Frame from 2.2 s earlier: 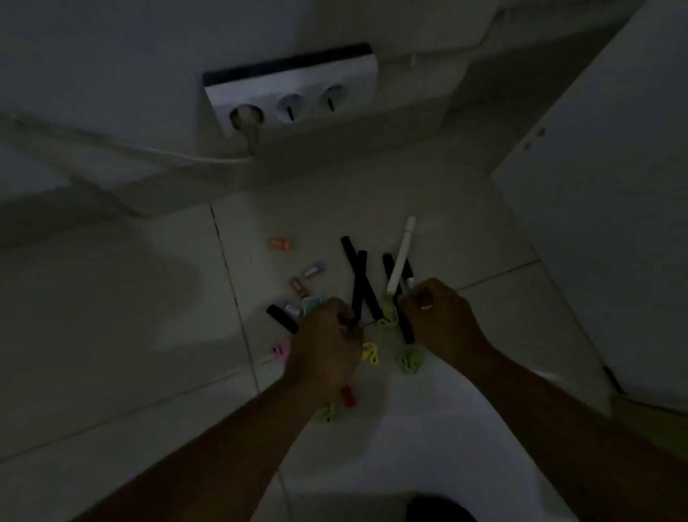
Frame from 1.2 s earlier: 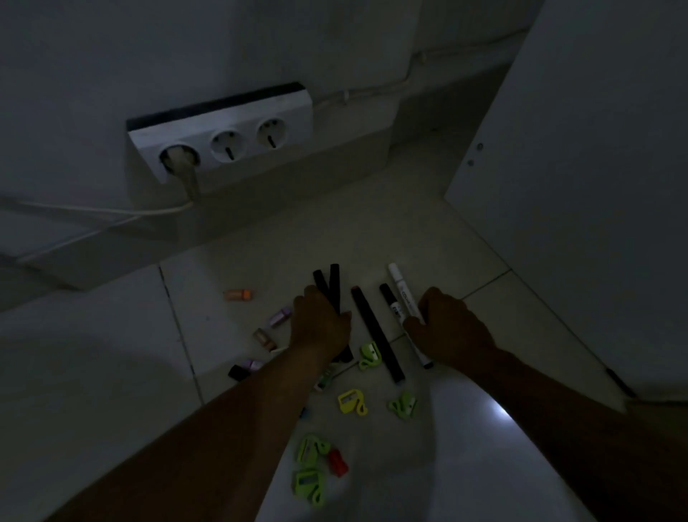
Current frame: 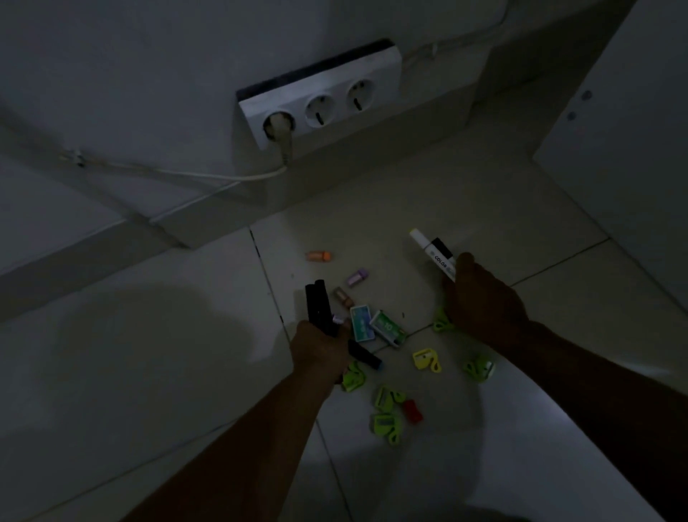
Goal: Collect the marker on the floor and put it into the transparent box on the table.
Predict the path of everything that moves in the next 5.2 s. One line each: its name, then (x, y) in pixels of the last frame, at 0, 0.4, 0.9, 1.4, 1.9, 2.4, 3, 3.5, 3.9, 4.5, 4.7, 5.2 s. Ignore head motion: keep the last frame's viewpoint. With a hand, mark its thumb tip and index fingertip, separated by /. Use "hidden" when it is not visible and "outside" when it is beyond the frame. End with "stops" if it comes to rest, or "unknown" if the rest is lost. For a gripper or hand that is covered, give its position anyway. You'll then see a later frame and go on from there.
bunch of black markers: (320, 312) (340, 309) (374, 251) hidden hidden hidden hidden hidden hidden hidden hidden hidden
bunch of white and black markers: (446, 265) (451, 259) (468, 254) hidden hidden hidden hidden hidden hidden hidden hidden hidden
left hand: (345, 321)/(332, 324) (350, 326)/(335, 319) (409, 242)/(395, 241) unknown
right hand: (444, 275)/(458, 266) (442, 270)/(453, 266) (452, 247)/(444, 237) unknown

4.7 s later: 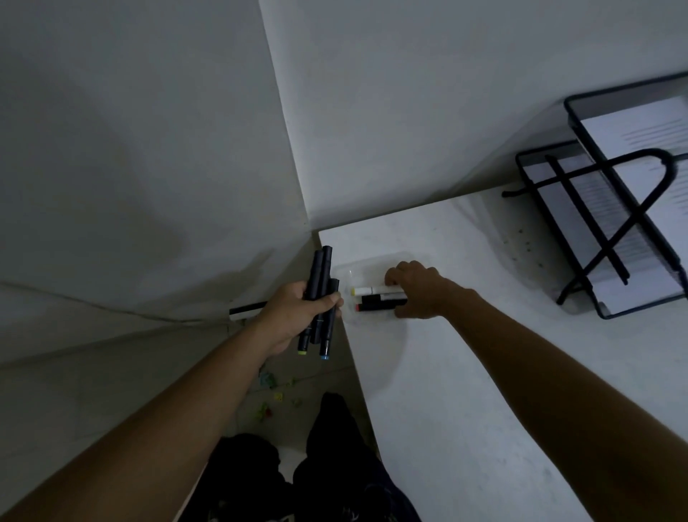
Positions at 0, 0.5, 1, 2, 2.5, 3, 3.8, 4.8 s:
bunch of black markers: (319, 302) (328, 308) (319, 311) (318, 315) (314, 314) (310, 314) (321, 315) (394, 271)
bunch of white and black markers: (389, 297) (387, 296) (387, 295) (389, 311) (388, 309) (382, 308) (384, 317) (391, 318)
left hand: (338, 294)/(338, 293) (346, 302)/(346, 298) (338, 304)/(338, 306) (339, 308)/(337, 308) (333, 307)/(332, 307) (329, 308)/(328, 308) (341, 310)/(339, 308) (392, 290)/(393, 271)
right hand: (392, 311)/(387, 282) (389, 304)/(383, 293) (388, 300)/(382, 278) (383, 315)/(382, 296) (385, 280)/(385, 279) (383, 344)/(377, 290) (382, 311)/(371, 302) (417, 271)/(423, 246)

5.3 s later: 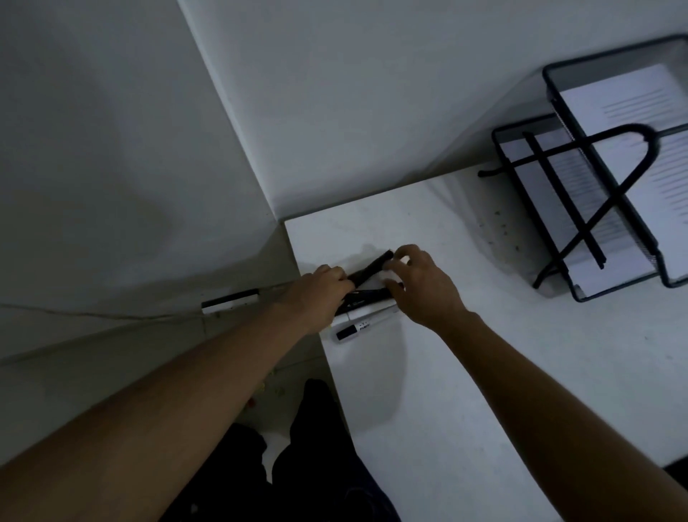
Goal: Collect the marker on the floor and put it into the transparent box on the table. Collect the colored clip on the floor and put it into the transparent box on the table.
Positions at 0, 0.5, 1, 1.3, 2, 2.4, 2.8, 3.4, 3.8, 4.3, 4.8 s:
green clip: hidden hidden hidden hidden hidden hidden hidden (198, 396) (198, 396) (214, 397) (218, 399)
left hand: (336, 297)/(349, 288) (332, 293)/(332, 294) (335, 313)/(331, 291) (338, 331)/(331, 314) (328, 329)/(327, 305) (264, 348)/(263, 332) (133, 409)/(141, 395) (164, 423)/(168, 413) (215, 410)/(216, 403) (219, 402)/(217, 391) (223, 402)/(224, 387)
right hand: (386, 282)/(386, 266) (385, 291)/(377, 275) (376, 291)/(373, 271) (385, 303)/(382, 281) (378, 303)/(377, 279) (320, 333)/(317, 319) (195, 397)/(203, 380) (213, 411)/(217, 405) (238, 404)/(245, 398) (247, 402)/(252, 402) (237, 413)/(241, 402)

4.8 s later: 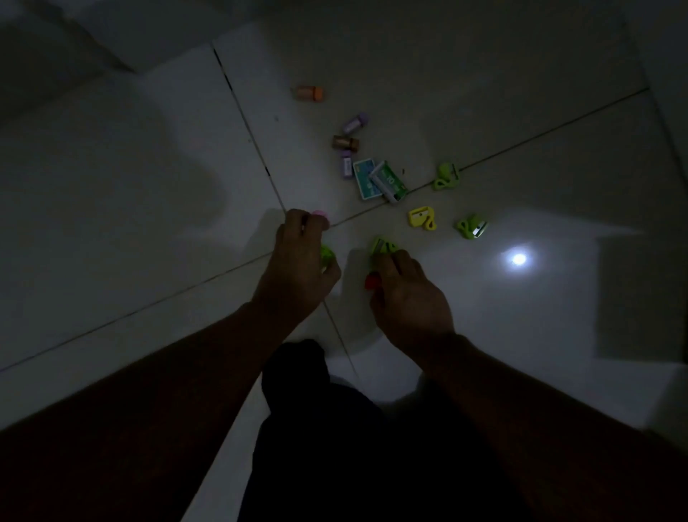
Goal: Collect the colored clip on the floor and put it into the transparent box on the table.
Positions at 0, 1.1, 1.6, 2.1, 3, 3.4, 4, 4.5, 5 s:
pink clip: (319, 221) (322, 236) (371, 288) (372, 297) (441, 183) (456, 192) (460, 180) (447, 192) (427, 229)
yellow clip: (423, 219) (423, 219) (431, 204) hidden hidden hidden hidden (479, 287) (459, 279)
red clip: (372, 282) (356, 290) hidden hidden hidden hidden hidden hidden hidden
green clip: (326, 256) (314, 246) (366, 296) (398, 267) (458, 211) (459, 210) (460, 209) (462, 225) (443, 264)
green clip: (384, 248) (385, 253) (414, 221) (412, 232) (464, 226) (491, 236) (486, 233) (526, 247) (465, 291)
green clip: (471, 226) (471, 226) (471, 226) (471, 226) (491, 212) hidden hidden hidden hidden
left hand: (332, 266)/(325, 228) (337, 248)/(321, 228) (382, 314)/(372, 293) (378, 294)/(374, 287) (463, 187)/(442, 185) (464, 198)/(451, 186) (476, 190)/(455, 186) (471, 202)/(453, 200) (449, 239)/(440, 233)
right hand: (377, 291)/(375, 264) (384, 266)/(384, 232) (416, 235)/(416, 212) (412, 245)/(410, 213) (455, 235)/(464, 208) (475, 243)/(487, 227) (475, 243)/(486, 223) (501, 252)/(523, 251) (454, 296)/(468, 263)

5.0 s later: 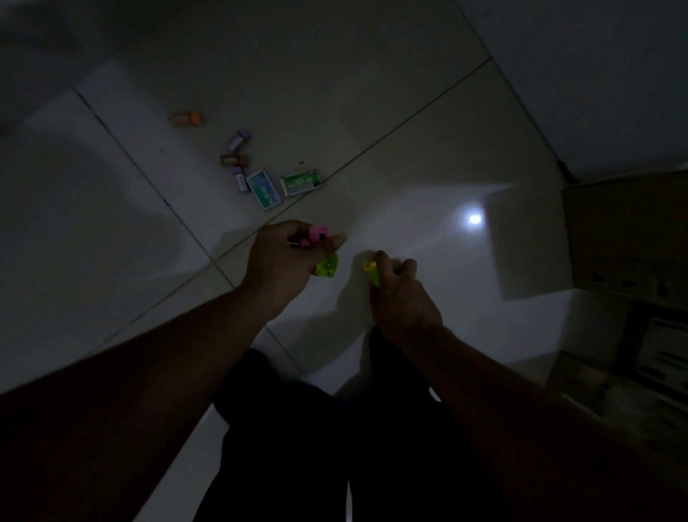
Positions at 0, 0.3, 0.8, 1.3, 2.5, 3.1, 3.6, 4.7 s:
pink clip: (317, 234) (316, 233) (296, 244) (146, 57) hidden hidden hidden hidden
yellow clip: (370, 268) (365, 268) (370, 261) outside hidden hidden hidden hidden
green clip: (327, 266) (327, 266) (308, 277) (239, 180) hidden hidden hidden hidden
green clip: (375, 278) (369, 282) (378, 269) (507, 26) hidden hidden hidden hidden
left hand: (340, 238)/(330, 234) (340, 236)/(330, 232) (322, 247)/(312, 243) (247, 49)/(223, 55) unknown
right hand: (371, 283)/(377, 251) (367, 282)/(370, 247) (366, 273)/(372, 264) (397, 57)/(387, 82) unknown

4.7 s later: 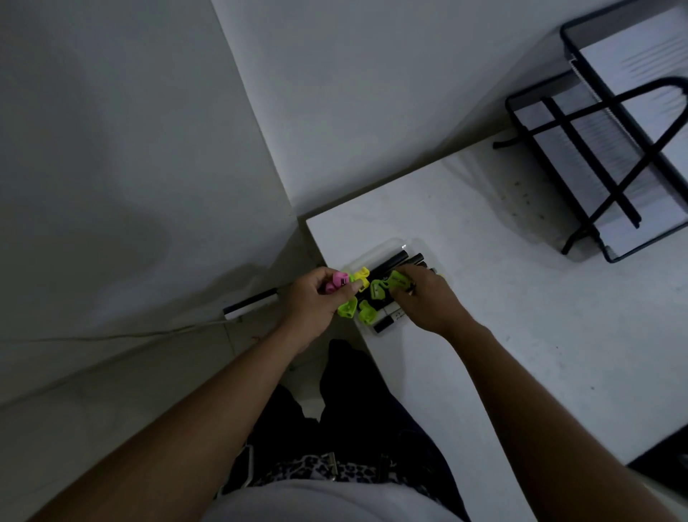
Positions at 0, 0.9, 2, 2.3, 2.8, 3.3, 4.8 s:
pink clip: (340, 280) (377, 284) (382, 293) (393, 291) (381, 295) (379, 284) (391, 298)
green clip: (347, 308) (382, 313) hidden hidden hidden (363, 300) hidden
green clip: (399, 281) (408, 284) (408, 279) (419, 278) (411, 277) hidden hidden
left hand: (359, 284)/(350, 285) (396, 289)/(385, 290) (382, 303)/(387, 286) (393, 302)/(397, 284) (377, 301)/(379, 285) (351, 291)/(358, 271) (370, 298)/(374, 274)
right hand: (392, 288)/(393, 275) (418, 293)/(416, 288) (405, 292)/(415, 291) (415, 287)/(423, 269) (393, 310)/(393, 295) (376, 294)/(379, 274) (391, 285)/(395, 269)

